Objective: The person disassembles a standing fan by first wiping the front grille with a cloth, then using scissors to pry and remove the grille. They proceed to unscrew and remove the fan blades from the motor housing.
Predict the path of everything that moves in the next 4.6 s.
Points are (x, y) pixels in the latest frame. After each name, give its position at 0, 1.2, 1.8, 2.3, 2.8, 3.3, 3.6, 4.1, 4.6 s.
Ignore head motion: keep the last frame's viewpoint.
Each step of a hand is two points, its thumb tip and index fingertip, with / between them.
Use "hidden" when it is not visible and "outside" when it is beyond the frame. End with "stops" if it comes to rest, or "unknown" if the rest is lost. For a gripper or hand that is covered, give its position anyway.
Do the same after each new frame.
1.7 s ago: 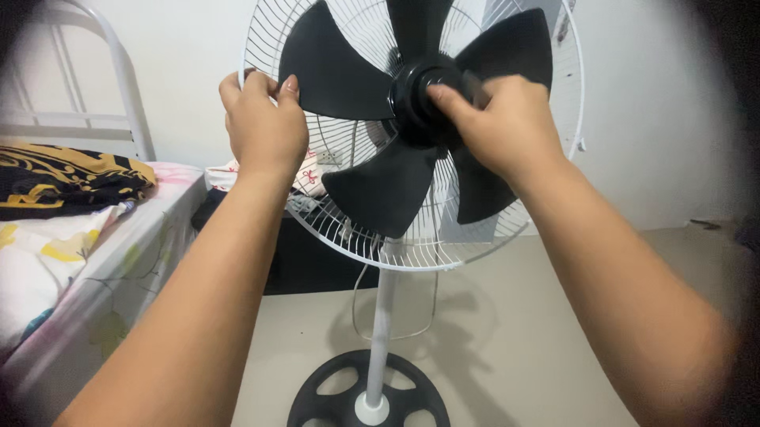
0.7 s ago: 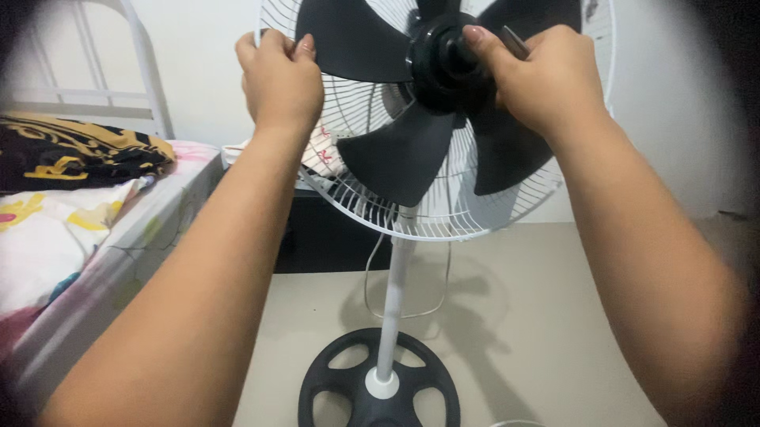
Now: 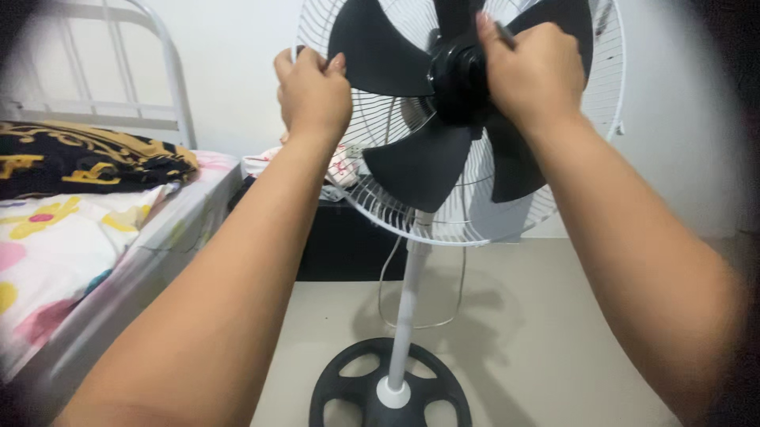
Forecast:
green-handled scissors: (540, 77) (545, 147) outside (626, 348) (602, 245) (579, 142) (552, 137) (602, 90) (624, 64)
black five-blade fan propeller: (463, 74) (464, 75) (471, 113) (471, 113) (506, 81) (483, 75) (475, 72) (480, 80) (488, 74)
black blade lock cap: (480, 66) (510, 73) (586, 353) hidden hidden hidden hidden hidden hidden
left hand: (338, 61)/(327, 75) (335, 59)/(325, 74) (401, 151)/(375, 128) (462, 301)/(456, 283) (460, 168)/(434, 131) (398, 128)/(343, 84) (330, 128)/(331, 140) (329, 158)/(316, 127) (334, 160)/(325, 132)
right hand: (479, 26)/(508, 64) (515, 44)/(505, 84) (597, 355)/(585, 361) outside (541, 158)/(591, 123) (489, 133)/(535, 105) (478, 134)/(526, 92) (518, 116)/(546, 64) (535, 99)/(553, 41)

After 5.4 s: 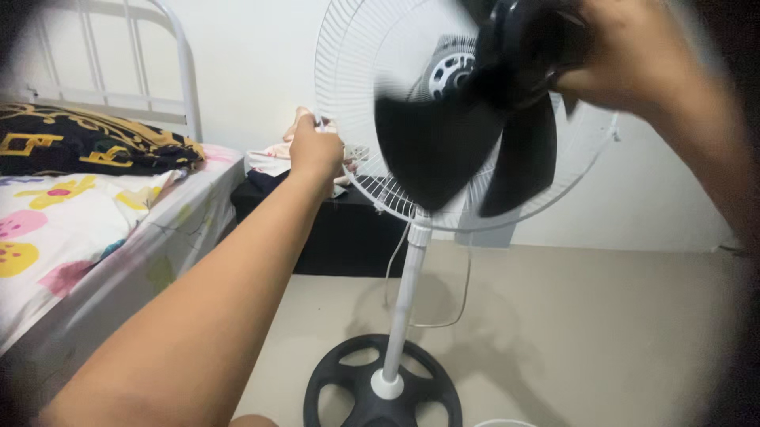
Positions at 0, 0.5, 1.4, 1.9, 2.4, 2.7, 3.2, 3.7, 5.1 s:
green-handled scissors: (633, 245) (660, 391) hidden hidden hidden (617, 347) (565, 205) (555, 201) (544, 216)
black five-blade fan propeller: (531, 42) outside outside outside outside stops
left hand: (333, 138)/(326, 111) (328, 129)/(326, 108) (313, 155)/(310, 163) (317, 185)/(318, 194) (335, 214)/(330, 218) (303, 127)/(307, 140) (316, 88)/(333, 98) (309, 93)/(325, 102) (301, 74)/(316, 81)
right hand: (561, 78)/(555, 22) outside/(716, 236) (628, 331)/(618, 335) (600, 335)/(599, 348) (589, 328)/(595, 348) (594, 264)/(590, 288) (570, 148)/(574, 133) (563, 148)/(564, 133) (552, 166)/(560, 150)

